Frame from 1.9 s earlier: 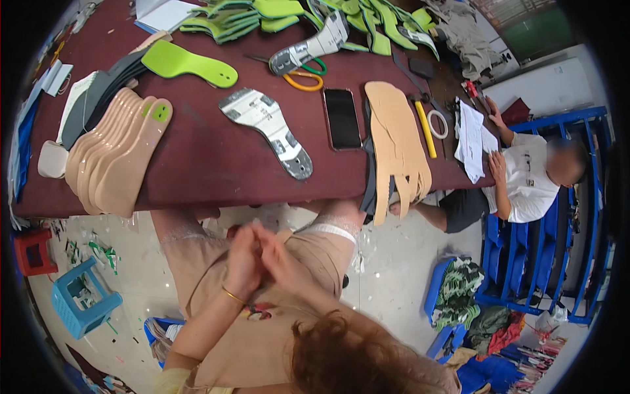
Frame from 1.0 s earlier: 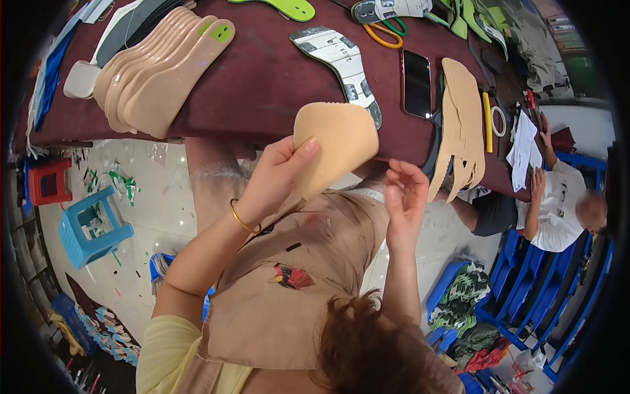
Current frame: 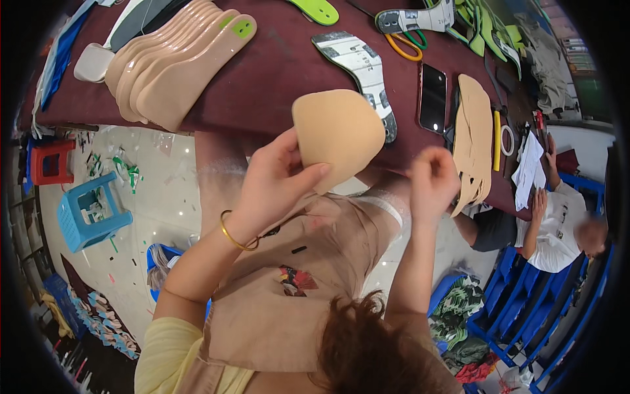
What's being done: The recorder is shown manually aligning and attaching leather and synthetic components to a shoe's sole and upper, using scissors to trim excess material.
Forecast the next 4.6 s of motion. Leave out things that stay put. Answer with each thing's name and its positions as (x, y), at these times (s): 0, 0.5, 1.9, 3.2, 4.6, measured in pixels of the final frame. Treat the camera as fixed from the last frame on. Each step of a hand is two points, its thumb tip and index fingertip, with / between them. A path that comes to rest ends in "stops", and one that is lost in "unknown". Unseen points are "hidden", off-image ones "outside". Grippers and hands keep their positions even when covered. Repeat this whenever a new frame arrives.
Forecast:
beige leather insole cover: (338, 136) (331, 129) (308, 131) (292, 134) (278, 164)
white and green insole board: (364, 71) (364, 71) (364, 71) (343, 155) (325, 161)
left hand: (329, 165)/(329, 134) (320, 165)/(317, 134) (265, 121)/(294, 113) (285, 114)/(322, 104) (285, 102)/(315, 99)
right hand: (408, 164)/(409, 165) (342, 171)/(357, 166) (404, 199)/(407, 190) (333, 190)/(364, 165) (349, 173)/(339, 148)

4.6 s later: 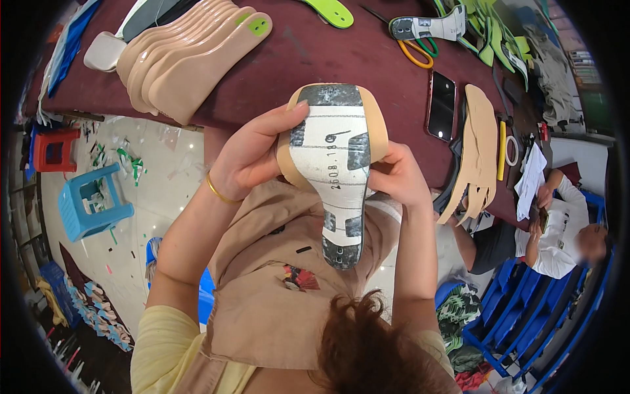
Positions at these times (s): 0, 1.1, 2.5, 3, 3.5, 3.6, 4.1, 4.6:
beige leather insole cover: (290, 163) (367, 144) (337, 124) (361, 108) (276, 124) (278, 123) (285, 124) (310, 139)
white and green insole board: (337, 163) (323, 140) (301, 112) (314, 116) (320, 122) (322, 122) (325, 128) (352, 142)
left hand: (301, 102)/(330, 101) (312, 89)/(330, 80) (272, 89)/(297, 74) (299, 123)/(312, 97) (325, 147)/(331, 122) (329, 151)/(333, 125) (331, 152)/(336, 129) (347, 171)/(349, 140)
right hand: (360, 175)/(350, 151) (353, 174)/(339, 152) (353, 196)/(349, 177) (377, 173)/(377, 166) (369, 150)/(374, 136) (369, 152)/(374, 140) (468, 176)/(462, 186) (358, 184)/(363, 143)

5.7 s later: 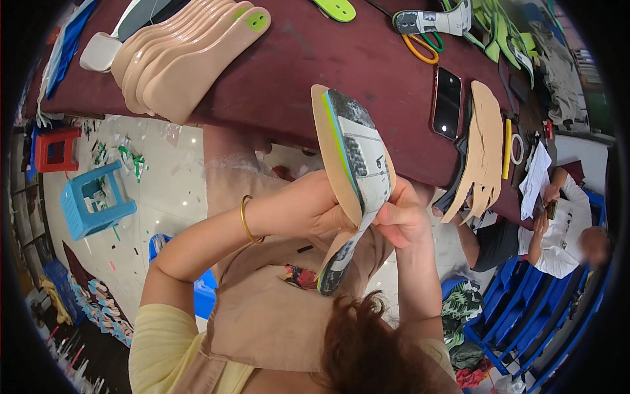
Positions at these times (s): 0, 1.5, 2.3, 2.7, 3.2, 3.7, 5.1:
beige leather insole cover: (340, 187) (335, 180) (333, 173) (339, 165) (332, 169) (329, 165) (374, 121)
white and green insole board: (369, 182) (367, 179) (352, 172) (359, 171) (356, 170) (344, 140) (353, 100)
left hand: (366, 215)/(370, 204) (356, 205)/(364, 197) (347, 198)/(349, 177) (352, 176)/(355, 171) (351, 181)/(362, 156) (374, 163)/(381, 137) (383, 111)/(373, 108)
right hand: (385, 211)/(355, 174) (382, 203)/(360, 166) (361, 174)/(357, 158) (367, 178)/(363, 160) (362, 190)/(356, 172) (367, 194)/(379, 158) (402, 128)/(402, 134)

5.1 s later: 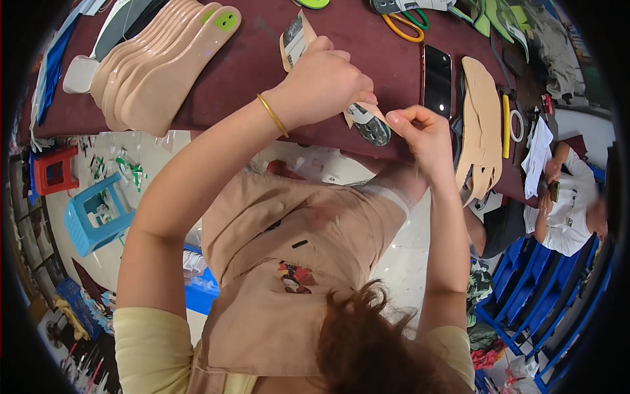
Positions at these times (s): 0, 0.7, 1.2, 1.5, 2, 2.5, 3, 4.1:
beige leather insole cover: (359, 108) (316, 36) (363, 151) (330, 124) (290, 198) (270, 177) (271, 186) (298, 216)
white and green insole board: (335, 89) (308, 41) (343, 166) (322, 174) (289, 174) (254, 192) (254, 210) (281, 185)
scissors with yellow and green handles: (402, 19) (402, 19) (402, 19) (402, 19) (402, 19) (390, 22) (343, 135) (372, 33)
small beige leather offcut: hidden hidden hidden hidden hidden hidden (323, 90) (342, 16)
left hand: (367, 97)/(356, 95) (362, 128)/(359, 110) (331, 179)/(304, 160) (329, 161)/(314, 157) (323, 140)/(322, 136) (261, 100)/(277, 111) (269, 85)/(285, 95) (281, 111)/(310, 113)
right hand: (389, 113)/(390, 119) (383, 124)/(397, 117) (423, 165)/(425, 162) (361, 166)/(359, 165) (324, 150)/(325, 149) (404, 33)/(408, 21) (324, 183)/(335, 107) (296, 145)/(315, 153)

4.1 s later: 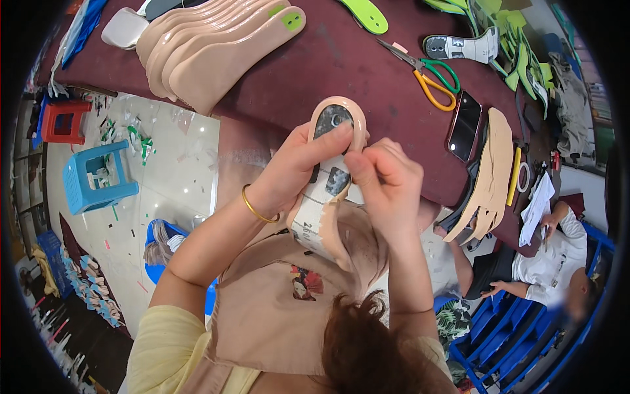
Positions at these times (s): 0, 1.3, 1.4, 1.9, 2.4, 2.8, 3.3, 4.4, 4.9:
beige leather insole cover: (333, 225) (312, 222) (339, 194) (319, 226) (359, 196) (359, 178) (306, 97) (313, 96) (303, 84)
white and green insole board: (323, 192) (347, 194) (368, 165) (342, 205) (352, 164) (350, 157) (331, 99) (317, 97) (313, 82)
scissors with yellow and green handles: (423, 73) (423, 73) (423, 73) (423, 73) (423, 73) (423, 73) (446, 77) (378, 62) (390, 51)
left hand: (344, 124)/(363, 132) (379, 162)/(373, 164) (370, 180)/(363, 166) (364, 168)/(374, 184) (355, 124)/(381, 148) (360, 113)/(367, 135) (365, 122)/(365, 84) (294, 92)/(279, 95) (267, 85)/(251, 87)
right hand: (345, 158)/(359, 169) (406, 127)/(376, 127) (417, 124)/(394, 128) (422, 130)/(404, 135) (377, 127)/(360, 102) (363, 124)/(355, 106) (458, 82)/(448, 87) (384, 73)/(353, 90) (404, 59)/(378, 72)

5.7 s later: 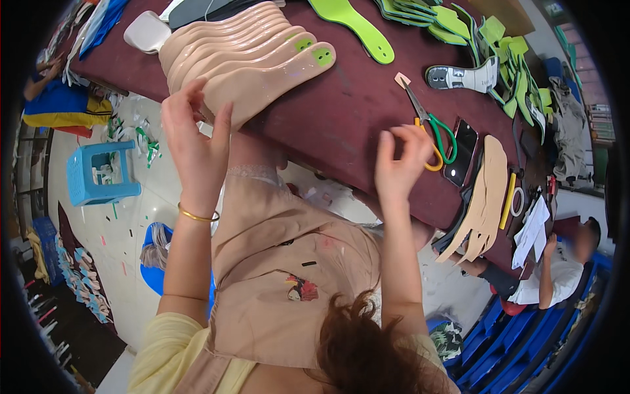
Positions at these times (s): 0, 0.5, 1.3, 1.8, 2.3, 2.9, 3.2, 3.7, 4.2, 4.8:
beige leather insole cover: (488, 192) (488, 192) (488, 192) (488, 192) (488, 192) (497, 175) (500, 191) (520, 210) (535, 312) (403, 200)
beige leather insole cover: hidden hidden hidden hidden hidden hidden hidden (512, 180) (513, 193) (512, 203)
left hand: (226, 101)/(202, 78) (311, 147)/(315, 149) (249, 124)/(248, 97) (232, 117)/(226, 94) (328, 139)/(326, 98) (359, 161)/(375, 167) (362, 180)/(369, 193) (466, 221)/(469, 209) (499, 234)/(494, 216) (381, 178)/(399, 179)
right hand: (386, 134)/(396, 130) (328, 151)/(329, 135) (264, 89)/(261, 70) (275, 110)/(261, 99) (328, 166)/(335, 109) (478, 181)/(485, 178) (503, 200)/(501, 199) (523, 216)/(520, 217) (538, 327)/(544, 312) (443, 215)/(443, 197)

